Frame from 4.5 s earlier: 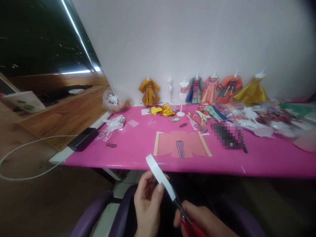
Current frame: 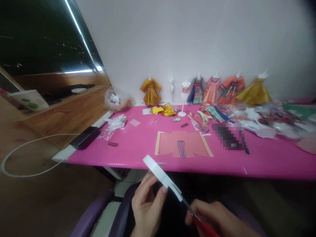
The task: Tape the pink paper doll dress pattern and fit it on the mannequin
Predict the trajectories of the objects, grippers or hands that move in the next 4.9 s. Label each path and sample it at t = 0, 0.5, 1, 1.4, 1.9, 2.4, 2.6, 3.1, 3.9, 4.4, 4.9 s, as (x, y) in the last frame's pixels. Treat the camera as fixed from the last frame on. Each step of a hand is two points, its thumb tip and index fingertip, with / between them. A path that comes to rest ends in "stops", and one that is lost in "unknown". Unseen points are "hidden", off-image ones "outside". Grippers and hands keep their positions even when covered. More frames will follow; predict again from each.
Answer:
white tape roll: (162, 178) (175, 182) (187, 185) (185, 197) (168, 180) (169, 182) (169, 182) (171, 182) (171, 181) stops
red-handled scissors: (198, 221) (207, 207) (221, 193) (219, 199) (210, 204) (209, 207) (209, 209) stops
left hand: (165, 184)/(163, 177) (171, 182)/(173, 175) (162, 188)/(164, 208) (180, 199)/(182, 216) (169, 192)/(171, 198) (172, 195)/(173, 203) (172, 195)/(173, 204) (173, 195)/(174, 205) (174, 194)/(177, 201) (174, 193)/(177, 197) (175, 192)/(177, 197)
right hand: outside/(187, 228) (190, 209)/(192, 188) (202, 188)/(204, 177) (200, 195)/(200, 183) (209, 222)/(203, 207) (207, 226)/(196, 199) (207, 226)/(194, 200) (208, 226)/(193, 203) (205, 227)/(199, 216) (205, 226)/(201, 220) (206, 226)/(200, 218)

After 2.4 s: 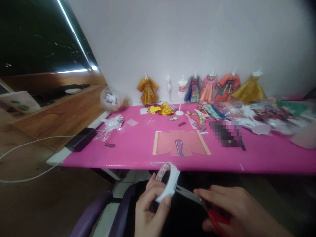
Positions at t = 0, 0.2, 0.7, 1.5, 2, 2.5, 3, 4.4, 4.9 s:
white tape roll: (166, 182) (167, 182) (168, 182) (169, 181) (169, 180) (169, 179) (169, 179) hidden (171, 172)
red-handled scissors: (206, 205) (206, 207) (206, 208) (205, 209) (204, 208) (204, 207) (205, 205) (222, 150) (221, 147)
left hand: (169, 195)/(171, 203) (170, 194)/(172, 204) (171, 195)/(172, 204) (172, 193)/(175, 200) (172, 193)/(175, 197) stops
right hand: (205, 223)/(194, 198) (205, 224)/(192, 199) (206, 224)/(191, 202) (203, 225)/(198, 214) (203, 224)/(199, 218) (205, 224)/(198, 216) (208, 223)/(191, 192) (219, 150)/(221, 148) (213, 148)/(211, 150)

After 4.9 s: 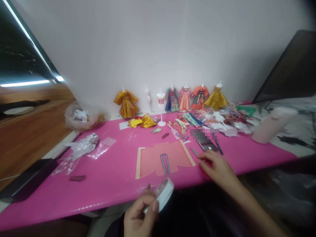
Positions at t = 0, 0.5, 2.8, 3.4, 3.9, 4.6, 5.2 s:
white tape roll: (161, 195) (160, 193) (102, 172) stops
small white tape strip: hidden hidden (190, 144) (181, 139) (170, 144) stops
left hand: (157, 199)/(155, 216) (161, 182)/(158, 194) (153, 186)/(154, 162) (174, 173)/(177, 161) (169, 166)/(172, 154) (171, 166)/(171, 158) (171, 166)/(172, 159)
right hand: (198, 161)/(196, 162) (171, 174)/(172, 177) (199, 142)/(195, 147) (189, 137)/(185, 140) (176, 140)/(172, 145) (173, 143)/(173, 148) (172, 142)/(175, 145)

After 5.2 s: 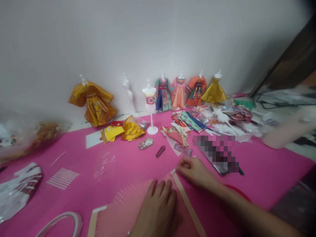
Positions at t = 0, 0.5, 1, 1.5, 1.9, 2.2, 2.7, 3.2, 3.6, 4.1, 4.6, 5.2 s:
small white tape strip: (173, 172) (170, 172) (170, 173) (170, 175) (172, 173) (172, 169) (170, 173) (176, 168) (183, 174) (190, 194) (189, 191) (198, 178)
left hand: (177, 212)/(176, 194) (180, 213)/(176, 190) (181, 213)/(177, 191) (181, 214)/(176, 190) (182, 213)/(177, 190) (180, 215)/(176, 191) (181, 215)/(176, 190) (170, 200)/(173, 193) (164, 187)/(168, 194) (185, 195)/(188, 204) (186, 187)/(187, 197) (171, 169)/(173, 168)
right hand: (174, 166)/(179, 171) (173, 165)/(177, 176) (173, 169)/(177, 178) (173, 170)/(176, 178) (174, 168)/(177, 174) (175, 162)/(179, 172) (174, 167)/(178, 179) (179, 163)/(181, 169) (187, 175)/(189, 173) (193, 196)/(192, 197) (197, 195)/(199, 200) (199, 185)/(205, 194)

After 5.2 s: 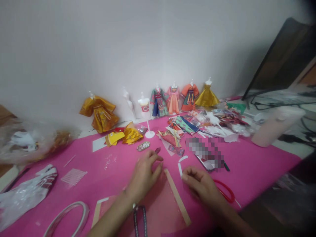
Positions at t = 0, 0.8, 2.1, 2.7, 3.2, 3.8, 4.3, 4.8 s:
pink doll dress pattern: (146, 207) (147, 207) (157, 201) (159, 201) (159, 204) stops
small white tape strip: (180, 170) (169, 180) hidden (140, 180) stops
left hand: (161, 165)/(164, 164) (162, 162)/(162, 163) (140, 170)/(135, 169) (139, 176)/(135, 175) stops
right hand: (180, 174)/(186, 182) (171, 185)/(172, 190) (161, 166)/(162, 156) (138, 185)/(147, 193) (140, 186)/(148, 194) (140, 187)/(147, 193) (139, 185)/(148, 192) (140, 184)/(148, 191)

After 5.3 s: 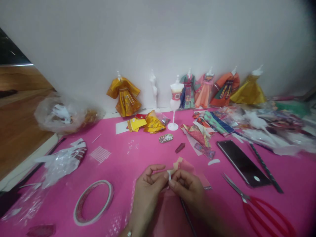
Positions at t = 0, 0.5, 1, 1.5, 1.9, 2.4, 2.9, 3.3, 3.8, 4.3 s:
small white tape strip: (169, 176) (167, 177) (168, 177) (167, 177) (167, 177) (167, 176) (172, 180) (175, 174) (178, 176) (178, 177)
left hand: (170, 172)/(162, 168) (168, 170)/(161, 168) (168, 171)/(161, 167) (169, 171)/(161, 167) (168, 171)/(161, 167) (168, 172)/(161, 168) (172, 175)/(165, 168) (176, 176)/(170, 170) (180, 178)/(179, 186) (182, 186)/(181, 187)
right hand: (168, 179)/(175, 189) (167, 182)/(173, 190) (167, 181)/(172, 189) (167, 181)/(170, 189) (167, 181)/(171, 190) (169, 179)/(177, 191) (178, 174)/(175, 177) (179, 170)/(180, 177) (181, 172)/(177, 174) (181, 170)/(188, 182)

